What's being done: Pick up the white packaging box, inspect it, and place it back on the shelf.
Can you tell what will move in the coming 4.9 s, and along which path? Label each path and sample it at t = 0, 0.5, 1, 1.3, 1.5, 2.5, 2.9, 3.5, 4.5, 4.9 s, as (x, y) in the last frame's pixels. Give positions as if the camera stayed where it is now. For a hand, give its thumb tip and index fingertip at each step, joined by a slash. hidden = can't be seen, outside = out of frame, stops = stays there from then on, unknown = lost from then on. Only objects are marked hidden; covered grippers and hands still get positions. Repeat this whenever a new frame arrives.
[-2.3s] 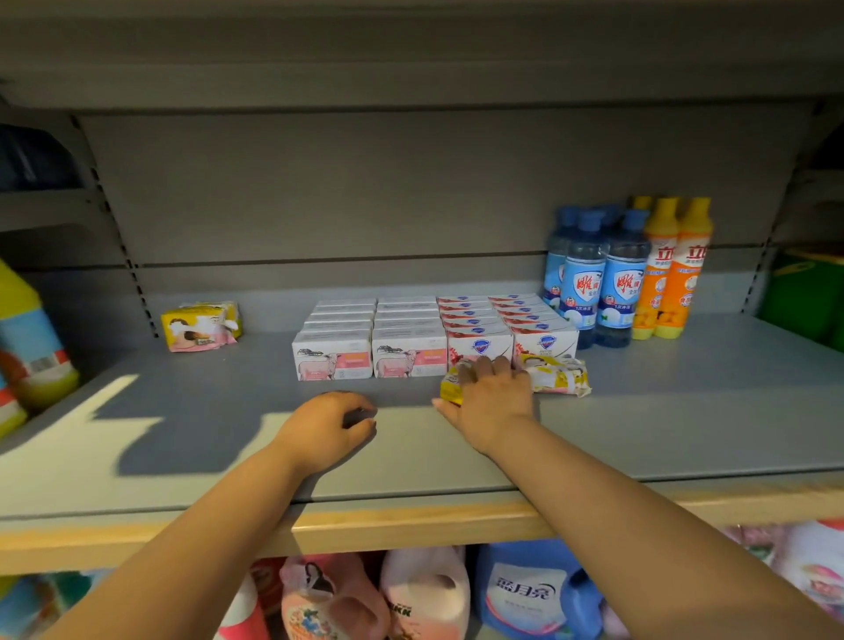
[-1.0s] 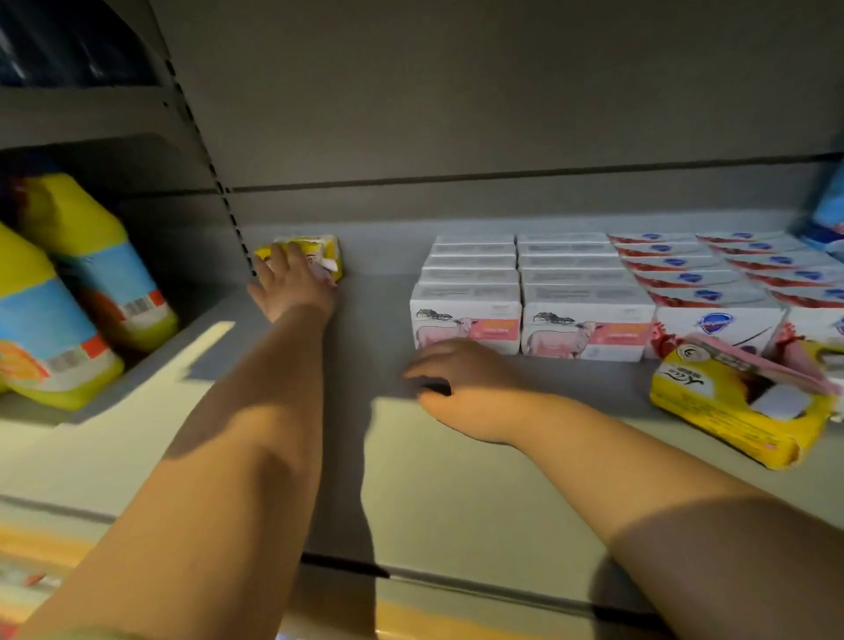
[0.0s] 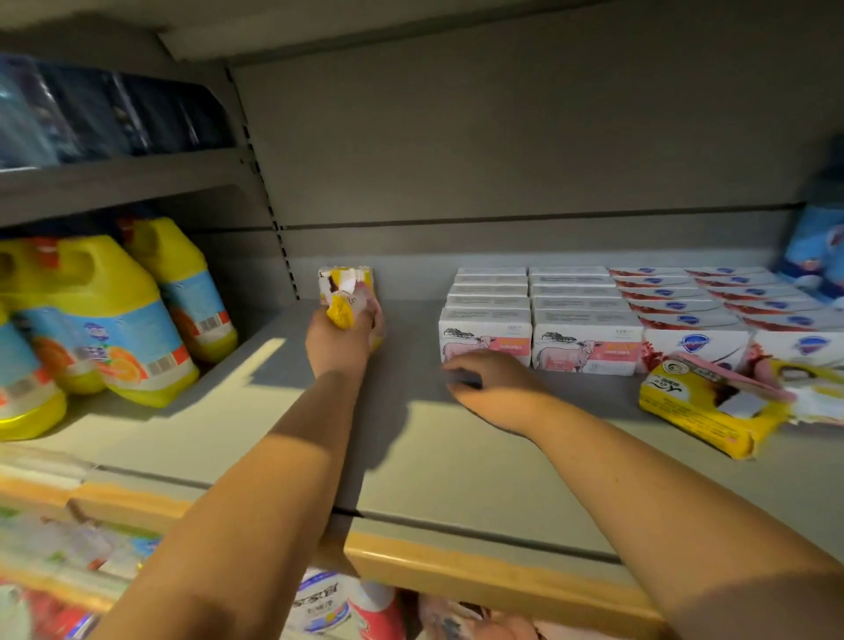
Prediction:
yellow soap box with pink edge: (712, 404) (712, 404) (712, 404) (712, 404) (712, 404) (712, 404) (712, 404) (712, 404) (795, 403) (805, 425)
yellow soap box with torn flaps: (351, 306) (480, 364) (623, 417) (666, 400) (669, 400) (688, 401) stops
white and yellow soap box: (338, 278) (338, 278) (338, 278) (338, 278) (338, 278) (336, 285) (356, 288) (367, 305) (677, 440) (672, 434)
left hand: (367, 300)/(351, 310) (478, 337)/(495, 334) (503, 400)/(479, 408) (488, 406)/(467, 396) (481, 405)/(465, 397) (366, 281)/(356, 258) (355, 296)/(344, 279) (377, 308)/(347, 320) (655, 386)/(637, 384) (653, 391)/(634, 375)
right hand: (451, 384)/(445, 373) (477, 359)/(480, 347) (641, 424)/(612, 385) (663, 415)/(664, 369) (626, 410)/(642, 375) (415, 397)/(401, 380) (414, 398)/(400, 380) (444, 391)/(430, 385) (816, 388)/outside (791, 428)/(800, 384)

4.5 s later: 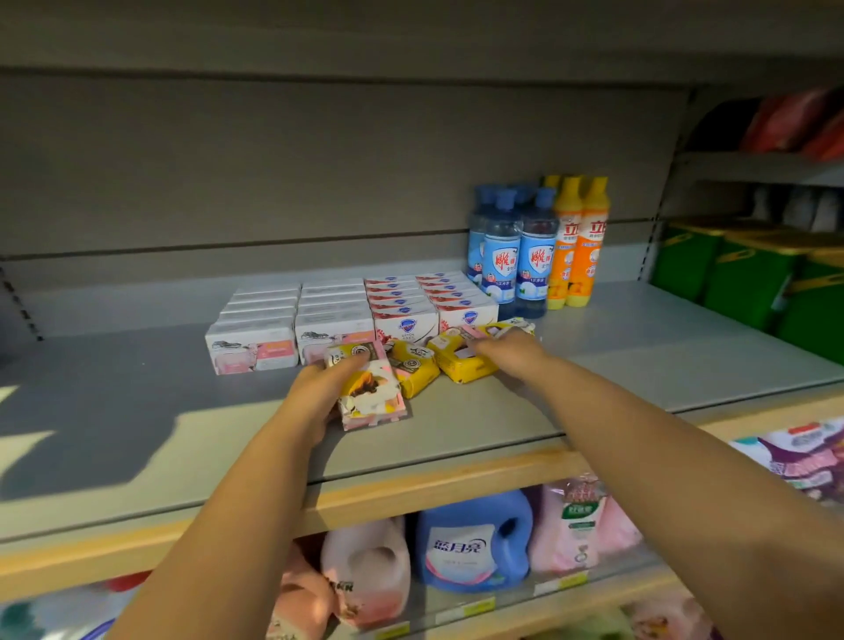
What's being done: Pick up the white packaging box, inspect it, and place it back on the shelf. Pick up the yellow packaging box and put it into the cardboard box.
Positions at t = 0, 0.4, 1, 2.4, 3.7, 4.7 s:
yellow soap box with pink edge: (464, 354) (466, 365) (552, 332) outside outside outside
white and yellow soap box: (367, 385) (361, 382) (511, 301) outside outside outside
left hand: (369, 356)/(364, 358) (365, 359)/(359, 352) (515, 287)/(507, 289) outside outside outside
right hand: (463, 341)/(493, 341) (447, 367)/(462, 341) (556, 314)/(560, 308) outside outside outside

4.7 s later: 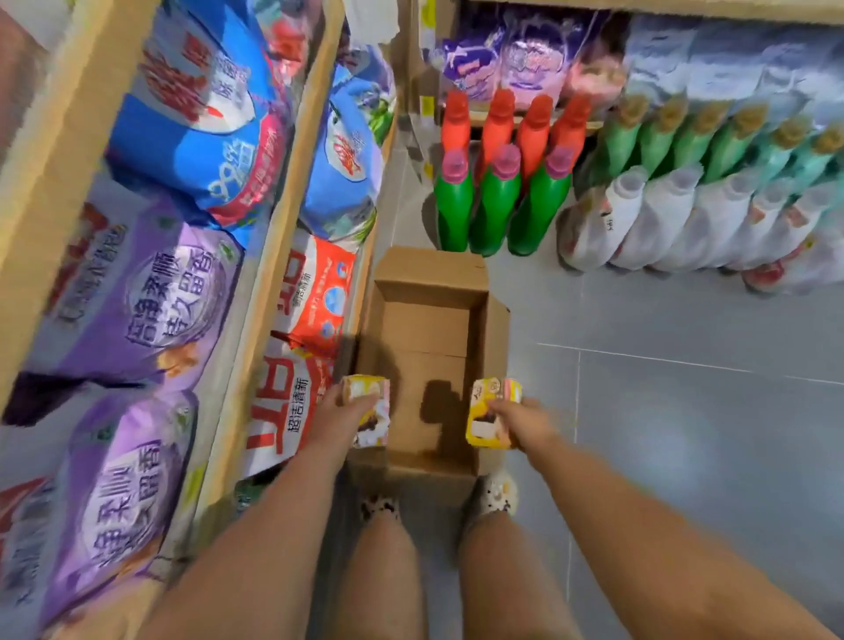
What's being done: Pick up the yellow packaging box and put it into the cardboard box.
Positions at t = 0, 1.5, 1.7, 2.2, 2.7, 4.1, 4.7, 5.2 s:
yellow soap box with pink edge: (492, 412) (391, 372) (391, 372) (391, 372) (391, 372) (391, 372) hidden hidden
white and yellow soap box: (367, 410) (394, 332) (421, 351) (417, 371) (414, 374) (423, 546) hidden hidden
left hand: (375, 391)/(361, 384) (382, 319)/(367, 310) (375, 338)/(360, 317) (367, 341)/(356, 316) (372, 343)/(360, 327) outside outside outside
right hand: (487, 403)/(494, 404) (397, 338)/(392, 334) (420, 354)/(419, 352) (416, 374)/(429, 368) (420, 374)/(423, 375) outside/(507, 617) outside outside

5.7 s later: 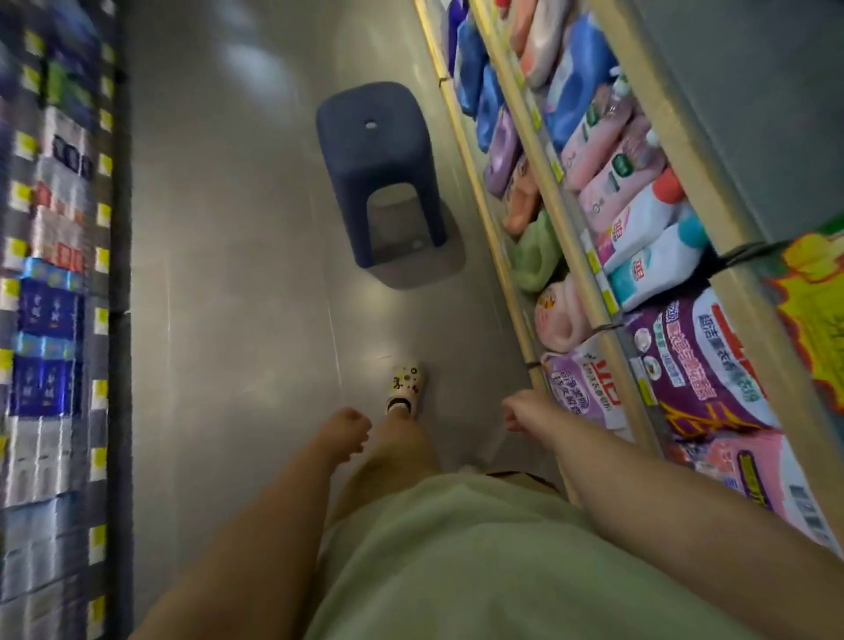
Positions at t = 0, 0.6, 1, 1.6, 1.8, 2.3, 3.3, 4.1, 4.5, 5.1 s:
crumpled yellow and white soap box: hidden outside outside outside outside outside outside outside (643, 155) (455, 396)
yellow soap box with torn flaps: hidden outside outside outside outside outside (732, 1) (723, 25) (616, 225) (332, 442)
left hand: (365, 422)/(368, 427) (380, 161)/(379, 170) outside/(537, 6) outside outside outside outside outside/(719, 2) (675, 164)/(660, 177) (450, 423)/(462, 408)
right hand: (504, 404)/(503, 409) (493, 147)/(492, 150) outside (686, 16)/(704, 15) (689, 12)/(716, 6) (691, 6)/outside outside (743, 21)/(750, 27) (633, 230)/(631, 231) (346, 449)/(349, 452)

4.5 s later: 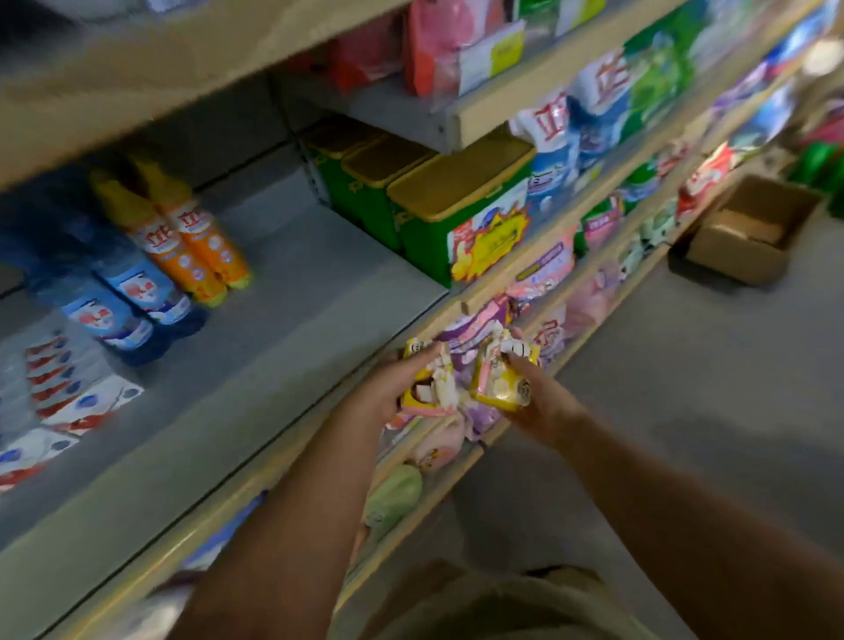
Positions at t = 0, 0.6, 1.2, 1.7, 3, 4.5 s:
crumpled yellow and white soap box: (427, 380) (652, 455) (737, 265) (789, 192) (781, 153) (751, 207)
yellow soap box with torn flaps: (504, 371) (834, 539) outside outside outside (767, 237)
left hand: (443, 350)/(445, 359) (685, 441)/(651, 445) (769, 256)/(749, 260) (815, 176)/(788, 186) (802, 138)/(771, 152) (765, 191)/(754, 205)
right hand: (502, 357)/(491, 363) (811, 523)/(800, 524) outside/(836, 315) outside (840, 158)/(840, 167) (753, 208)/(747, 210)

